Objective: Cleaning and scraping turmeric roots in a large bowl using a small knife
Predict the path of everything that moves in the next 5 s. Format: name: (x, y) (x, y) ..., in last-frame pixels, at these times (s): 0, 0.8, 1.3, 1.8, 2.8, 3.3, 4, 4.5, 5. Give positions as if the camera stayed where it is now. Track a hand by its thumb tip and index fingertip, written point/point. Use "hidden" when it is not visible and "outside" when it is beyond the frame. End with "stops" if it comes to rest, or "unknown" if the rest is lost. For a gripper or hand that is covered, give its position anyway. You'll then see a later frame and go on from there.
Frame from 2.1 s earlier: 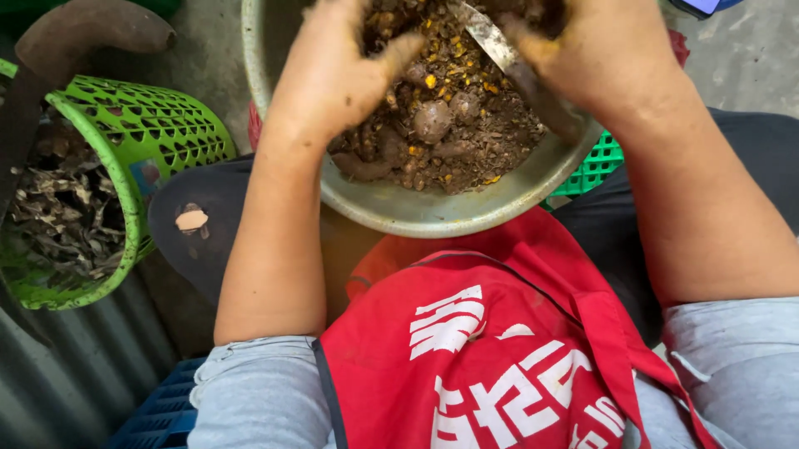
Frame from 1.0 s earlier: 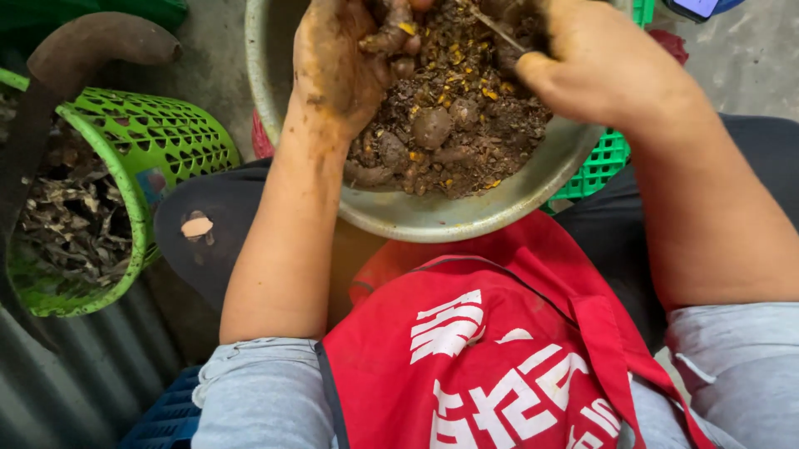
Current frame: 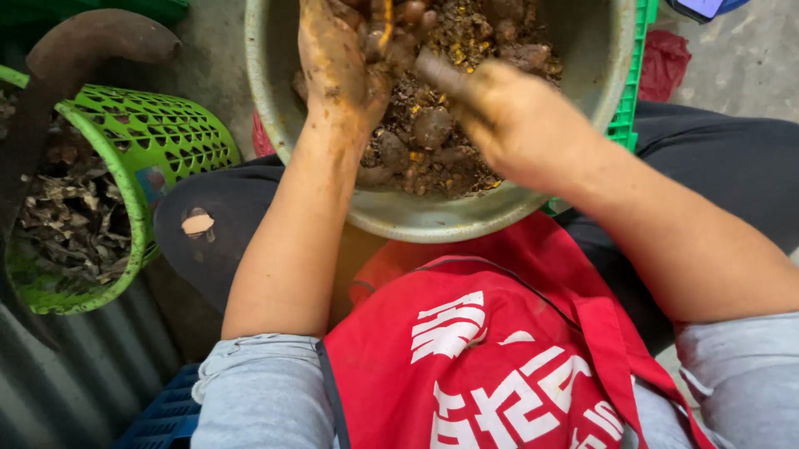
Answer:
small knife with wooden handle: (452, 90) (444, 89) (459, 93) (465, 67) (443, 83) (447, 91) (453, 58) (466, 49) (425, 99)
branched muddy turmeric root: (393, 27) (400, 20) (420, 9) (396, 21) (407, 21) (412, 18) (415, 36) (395, 29) (388, 19)
left hand: outside (363, 40)/outside (393, 9)/outside (351, 2)/(379, 11) outside/(417, 1) outside outside/(395, 10) outside outside
right hand: (460, 115)/(424, 59) (458, 121)/(431, 75) (456, 116)/(432, 64) (475, 95)/(455, 57) (465, 122)/(434, 49) (462, 125)/(435, 48) (475, 92)/(455, 36) (478, 81)/(450, 13) (450, 134)/(422, 71)

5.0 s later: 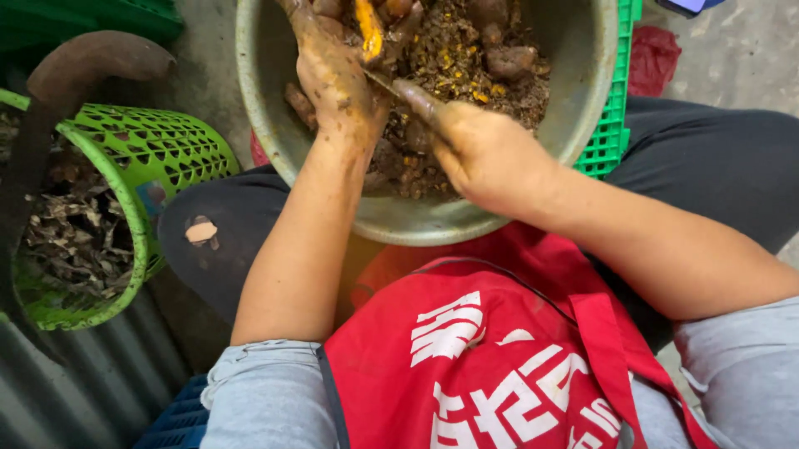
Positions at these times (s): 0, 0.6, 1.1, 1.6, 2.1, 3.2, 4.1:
small knife with wooden handle: (415, 104) (422, 95) (424, 67) (501, 20) hidden (490, 26) (465, 31)
branched muddy turmeric root: (375, 27) (369, 23) (379, 10) (398, 7) (410, 14) (424, 38) (411, 35)
left hand: outside outside/(329, 1) outside outside (441, 20)/outside (447, 50)/(440, 32) (436, 43)/(426, 24)
right hand: (442, 137)/(411, 77) (441, 122)/(411, 65) (442, 103)/(422, 66) (497, 46)/(491, 36) (480, 40)/(494, 7) (476, 60)/(500, 11) (467, 46)/(464, 21)

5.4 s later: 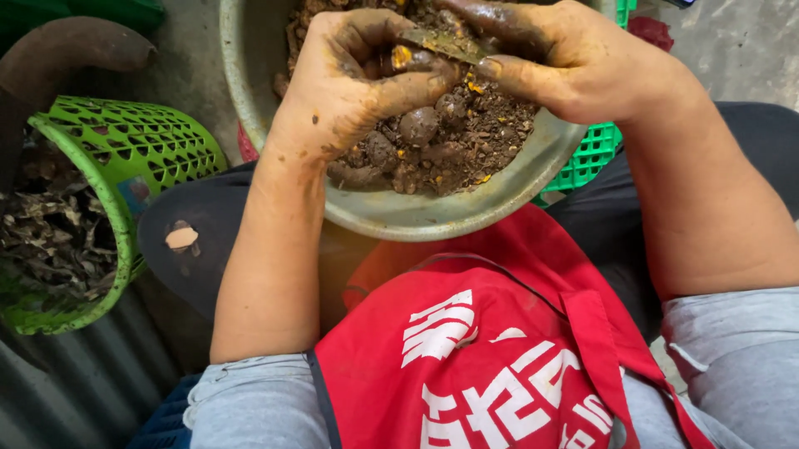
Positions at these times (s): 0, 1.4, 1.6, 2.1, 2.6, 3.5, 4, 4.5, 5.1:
small knife with wooden handle: (474, 56) (478, 68) (493, 93) (491, 100) (487, 83) (498, 82) (469, 20) (462, 27) (463, 20)
branched muddy turmeric root: (418, 59) (413, 82) (410, 86) (410, 97) (404, 70) (403, 16) (434, 20) (430, 20) (439, 17)
left hand: (448, 82)/(440, 60) (436, 120)/(433, 86) (424, 124)/(427, 87) (418, 141)/(425, 107) (429, 105)/(423, 69) (419, 24)/outside (432, 36)/outside (428, 30)/outside (435, 36)/outside
right hand: (484, 73)/(445, 14) (490, 88)/(436, 41) (506, 103)/(440, 43) (503, 113)/(437, 61) (498, 95)/(446, 21) (475, 32)/(460, 28) (468, 23)/(460, 15) (460, 39)/(467, 27) (462, 30)/(466, 20)

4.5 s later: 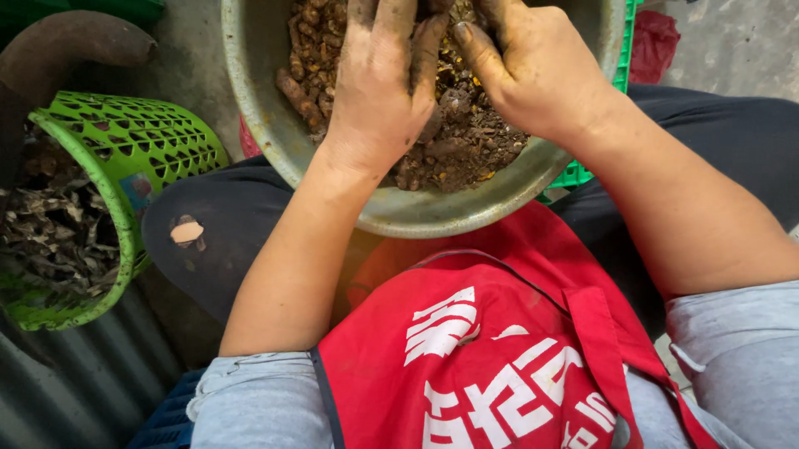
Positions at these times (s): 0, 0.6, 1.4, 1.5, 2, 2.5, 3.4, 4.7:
small knife with wooden handle: (467, 17) (467, 10) (478, 23) (480, 25) (495, 29) (493, 49) (440, 69) (451, 22)
branched muddy turmeric root: (434, 10) (443, 7) (431, 8) (424, 16) (423, 26) (390, 25) (413, 16) (412, 15)
left hand: (432, 20)/outside (439, 26)/outside outside outside outside outside outside (436, 46)/outside

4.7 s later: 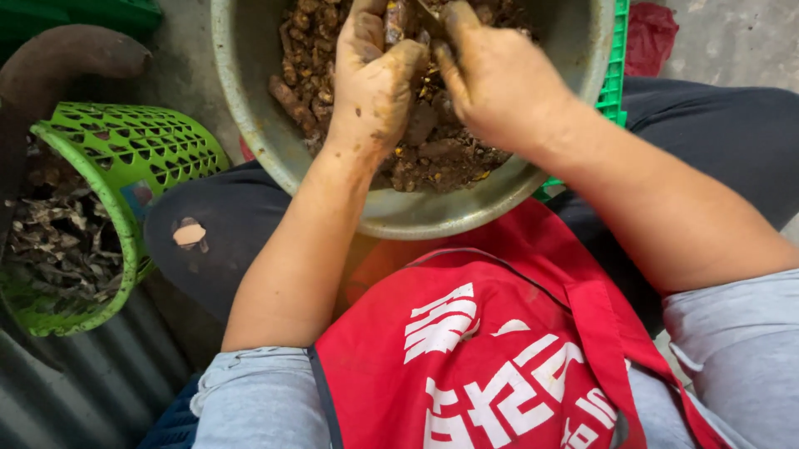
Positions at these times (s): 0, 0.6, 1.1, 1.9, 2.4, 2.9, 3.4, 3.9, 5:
small knife with wooden handle: (439, 27) (429, 59) (439, 30) (482, 73) (499, 64) (492, 25) (463, 60) (459, 50) (453, 61)
branched muddy turmeric root: (399, 22) (404, 24) (393, 23) (362, 17) (435, 31) (427, 34) stops
left hand: (425, 51)/outside (415, 59)/outside (411, 54)/outside (385, 61)/outside (453, 82)/outside (444, 56)/outside (428, 72)/(452, 14) (429, 64)/(437, 30) (433, 67)/(435, 20)
right hand: (437, 51)/(442, 26) (428, 83)/(437, 55) (435, 58)/(441, 27) (447, 37)/(432, 16) (446, 40)/(443, 17) outside/(495, 27) (440, 56)/(438, 5) (444, 42)/(426, 16) (458, 3)/(450, 19)

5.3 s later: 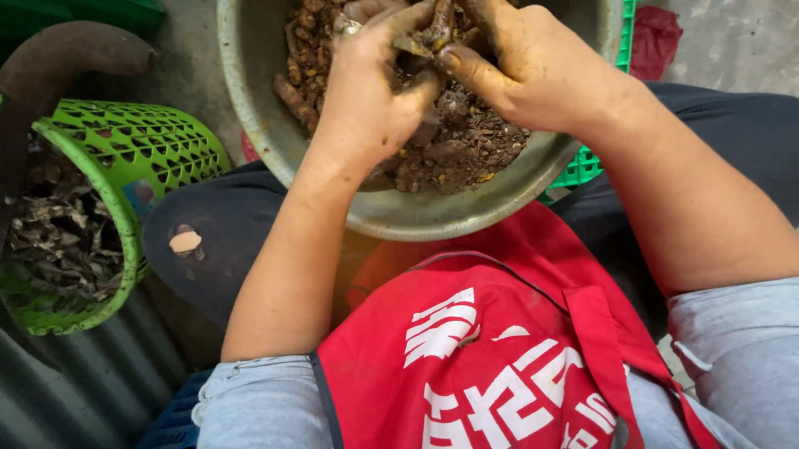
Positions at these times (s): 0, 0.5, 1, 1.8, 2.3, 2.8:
small knife with wooden handle: (459, 62) (459, 62) (476, 63) (503, 63) (458, 49) (460, 36)
branched muddy turmeric root: (434, 30) (435, 29) (440, 36) (412, 21) (423, 26) (423, 21)
left hand: (430, 73)/(445, 5) (434, 70)/(439, 37) (461, 60)/(449, 13) (422, 47)/(415, 14) (432, 57)/(432, 18) (419, 46)/(421, 25)

